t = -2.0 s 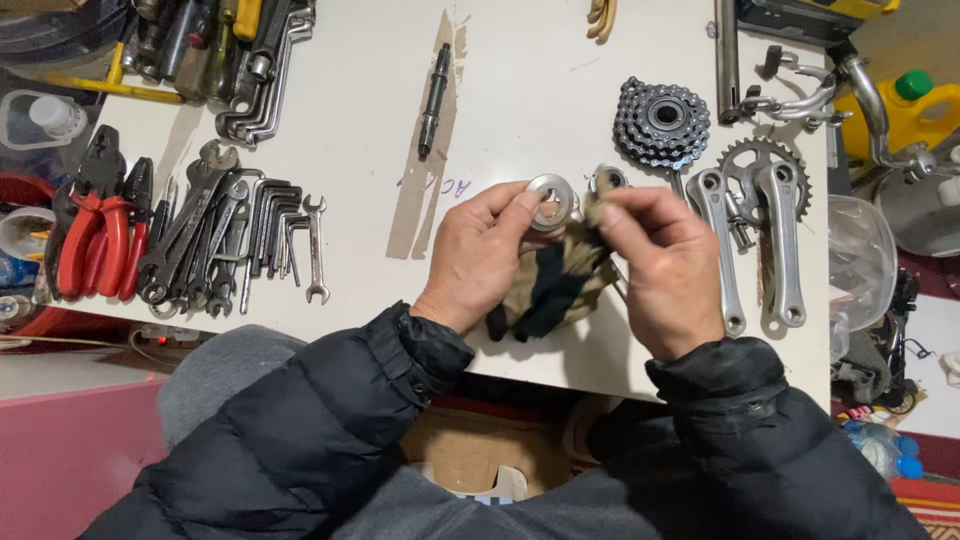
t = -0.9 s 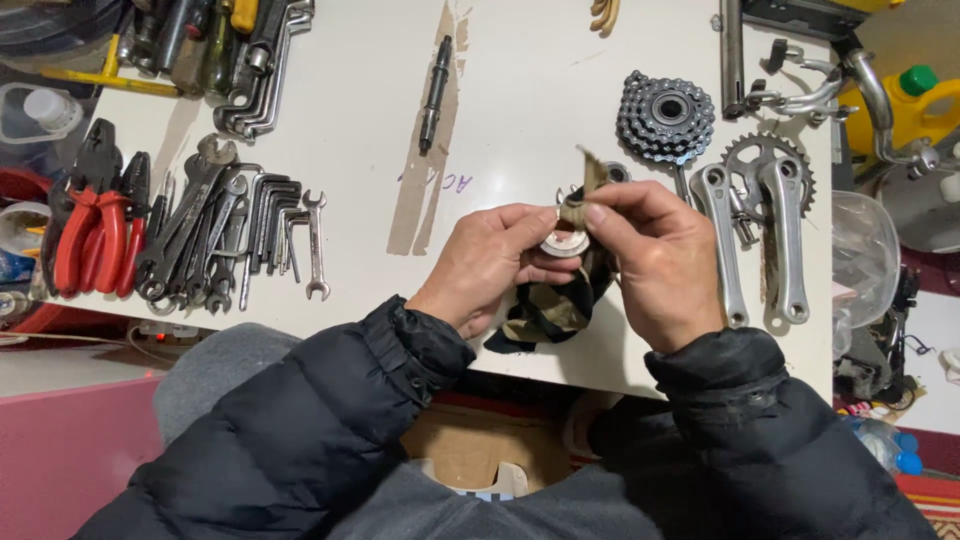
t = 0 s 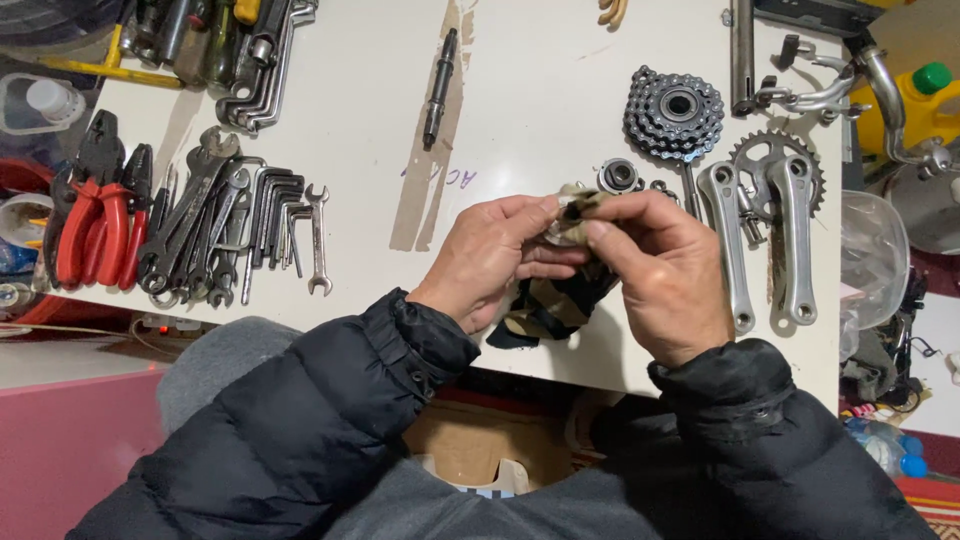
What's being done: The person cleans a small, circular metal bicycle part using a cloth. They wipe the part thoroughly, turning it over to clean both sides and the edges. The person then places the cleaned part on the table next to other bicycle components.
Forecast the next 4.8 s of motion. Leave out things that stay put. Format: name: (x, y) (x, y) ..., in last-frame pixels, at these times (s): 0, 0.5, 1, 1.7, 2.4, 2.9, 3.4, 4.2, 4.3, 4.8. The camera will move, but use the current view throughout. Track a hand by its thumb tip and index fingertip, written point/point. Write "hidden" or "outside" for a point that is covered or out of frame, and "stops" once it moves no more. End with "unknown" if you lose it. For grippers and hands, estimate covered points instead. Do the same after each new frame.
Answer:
round silver metal bearing cup: (562, 225) (566, 225) (565, 206) (565, 214) (569, 212) (551, 190) (581, 227) (532, 162) (525, 155) (463, 122)
khaki and black striped cloth: (557, 293) (557, 297) (565, 295) (560, 300) (559, 300) (569, 284) (576, 290) (544, 248) (542, 243) (581, 200)
left hand: (555, 202)/(572, 211) (557, 201)/(572, 211) (545, 190)/(561, 195) (552, 202)/(566, 203) (558, 206)/(570, 204) (531, 181)/(553, 184) (566, 214)/(581, 221) (509, 159)/(536, 153) (502, 152)/(526, 152) (443, 112)/(466, 111)
right hand: (588, 226)/(593, 210) (590, 215)/(592, 196) (589, 214)/(590, 202) (590, 211)/(591, 208) (596, 213)/(594, 210) (619, 208)/(623, 188) (629, 210)/(646, 185) (599, 270)/(605, 279) (590, 281)/(595, 282) (698, 190)/(718, 193)

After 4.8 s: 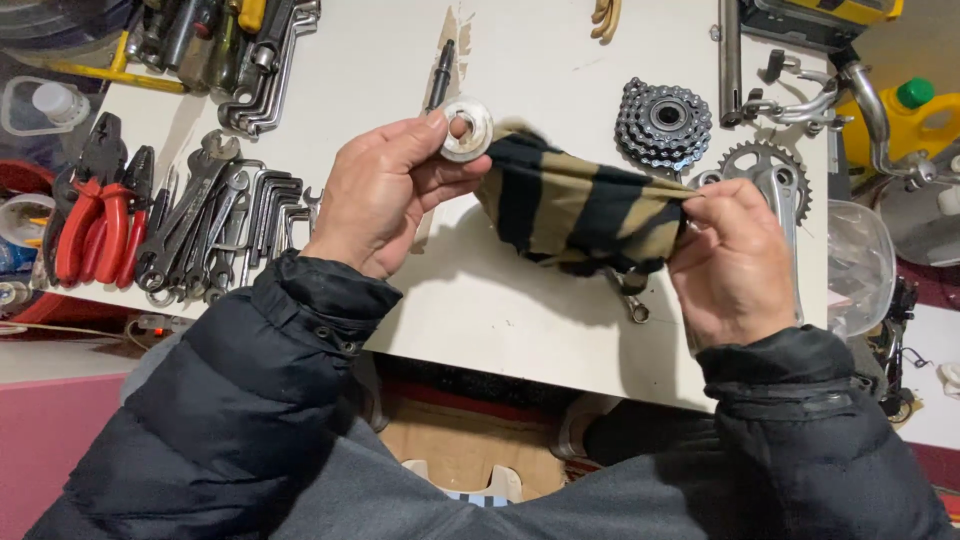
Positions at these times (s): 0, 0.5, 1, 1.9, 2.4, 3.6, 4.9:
round silver metal bearing cup: (463, 131) (494, 175) (529, 202) hidden hidden hidden hidden
khaki and black striped cloth: (578, 207) (539, 245) (576, 241) (565, 278) (556, 285) (549, 288) (557, 293)
left hand: (444, 120)/(467, 120) (479, 162)/(498, 172) (516, 193)/(529, 193) (525, 230)/(540, 227) (520, 234)/(533, 226) (523, 237)/(536, 235) (530, 257)/(547, 257)
right hand: (691, 199)/(711, 202) (569, 312)/(578, 273) (609, 243)/(608, 220) (557, 263)/(552, 215) (548, 267)/(546, 245) (536, 269)/(532, 249) (553, 292)/(544, 275)

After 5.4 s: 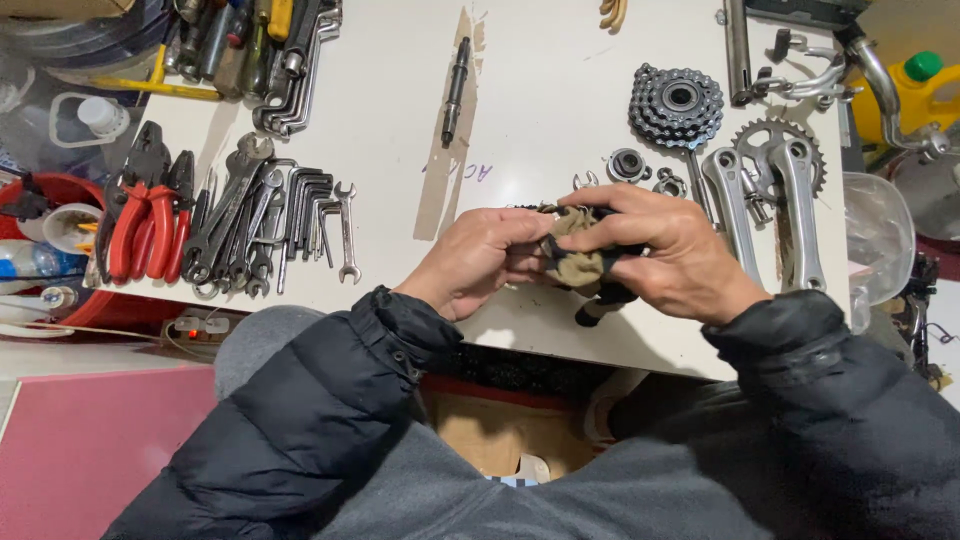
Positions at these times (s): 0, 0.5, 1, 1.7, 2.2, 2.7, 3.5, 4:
khaki and black striped cloth: (582, 260) (579, 262) (585, 260) (587, 260) (593, 267) (579, 229) (564, 250) (565, 254)
right hand: (581, 260)/(573, 245) (578, 259)/(569, 248) (574, 264)/(572, 239) (578, 233)/(582, 208) (588, 225)/(592, 203) (594, 206)/(598, 173) (589, 200)/(578, 195) (586, 204)/(569, 195)

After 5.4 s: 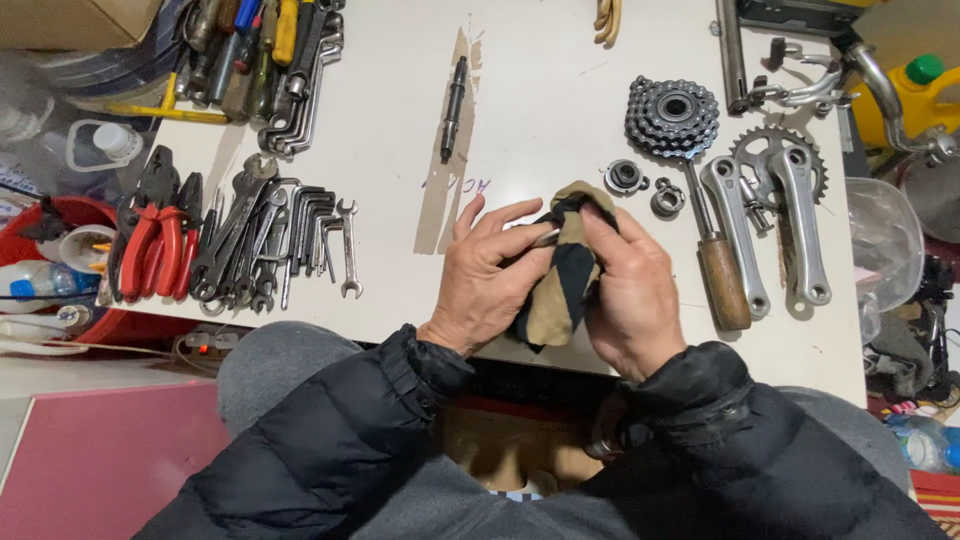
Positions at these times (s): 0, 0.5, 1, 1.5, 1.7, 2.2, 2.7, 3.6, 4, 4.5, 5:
round silver metal bearing cup: (546, 237) (545, 240) (543, 244) (547, 244) (548, 244) (542, 227) (529, 208) (534, 215) (537, 218) (539, 229) (545, 228)
left hand: (556, 247)/(563, 234) (549, 247)/(560, 251) (550, 250)/(556, 251) (529, 255)/(535, 273) (552, 249)/(559, 241) (556, 232)/(554, 213) (524, 207)/(531, 196) (549, 233)/(563, 224) (542, 233)/(542, 201) (545, 252)/(550, 222) (554, 241)/(556, 210)
right hand: (590, 207)/(576, 200) (580, 217)/(568, 204) (579, 221)/(563, 214) (560, 227)/(559, 195) (585, 213)/(565, 200) (598, 204)/(584, 199) (557, 244)/(544, 217) (555, 224)/(550, 213) (596, 200)/(594, 183) (562, 216)/(569, 201) (579, 207)/(585, 185)

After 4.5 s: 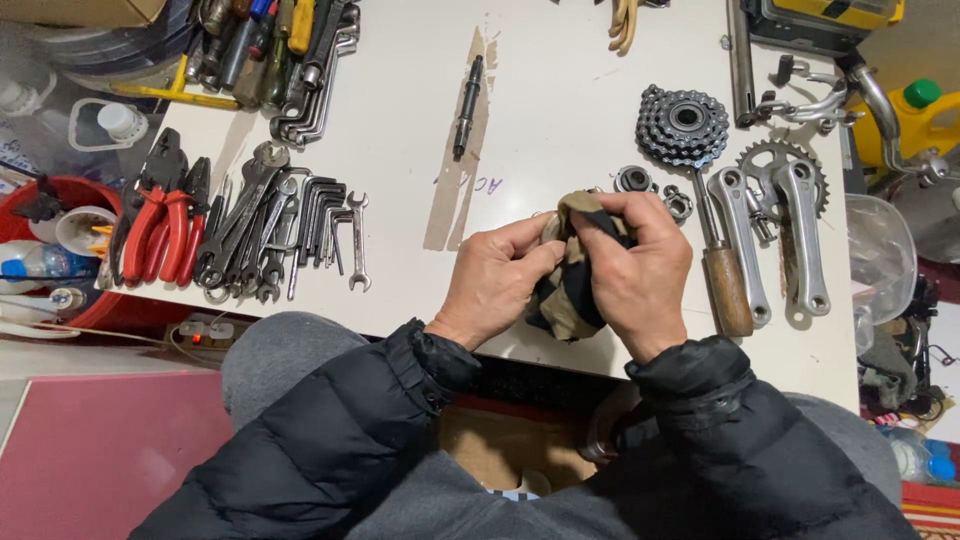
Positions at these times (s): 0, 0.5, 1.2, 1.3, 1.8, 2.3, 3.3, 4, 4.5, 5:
khaki and black striped cloth: (574, 270) (586, 258) (557, 263) (568, 262) (569, 269) (575, 266) (554, 265) (538, 258) (548, 272) (549, 278)
left hand: (557, 252)/(564, 222) (569, 241)/(572, 211) (550, 243)/(563, 229) (547, 250)/(558, 226) (547, 254)/(554, 231) (553, 245)/(562, 222) (540, 241)/(551, 207) (528, 253)/(546, 238) (537, 252)/(543, 246) (538, 256)/(545, 238)
right hand: (579, 217)/(587, 202) (596, 208)/(604, 187) (553, 234)/(558, 212) (573, 219)/(577, 203) (574, 221)/(577, 212) (590, 215)/(586, 203) (565, 213)/(565, 195) (536, 219)/(538, 204) (561, 204)/(558, 201) (562, 210)/(559, 210)

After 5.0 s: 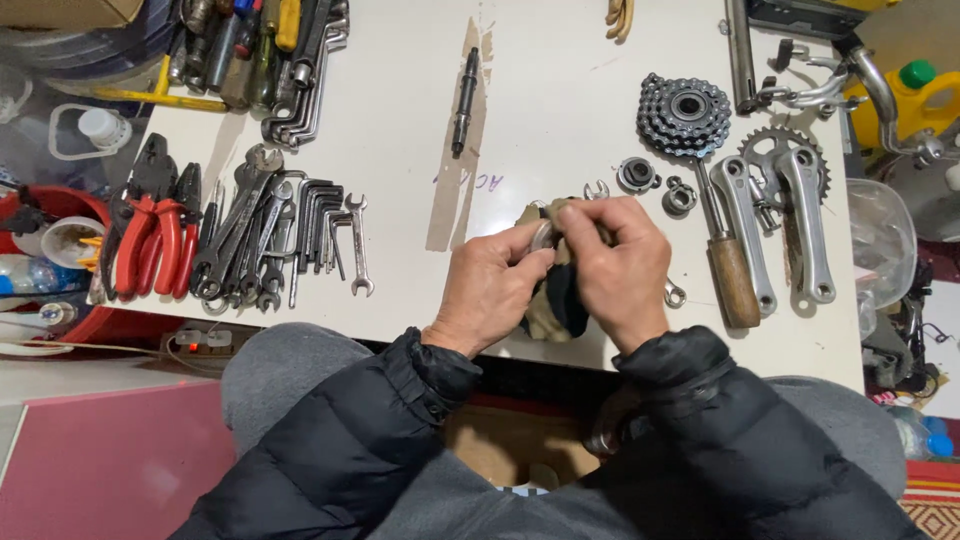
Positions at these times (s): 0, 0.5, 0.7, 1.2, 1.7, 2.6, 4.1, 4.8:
khaki and black striped cloth: (558, 279) (557, 280) (539, 262) (541, 262) (563, 284) (571, 289) (563, 279) (563, 286)
left hand: (544, 256)/(550, 237) (546, 253)/(556, 244) (530, 258)/(546, 262) (534, 259)/(543, 268) (553, 255)/(563, 239) (560, 257)/(566, 239) (564, 268)/(565, 230) (551, 271)/(552, 237)
right hand: (569, 210)/(566, 209) (565, 218)/(563, 217) (536, 238)/(535, 233) (541, 240)/(536, 238) (579, 222)/(567, 214) (586, 227)/(579, 221) (565, 232)/(558, 230) (554, 243)/(552, 243)

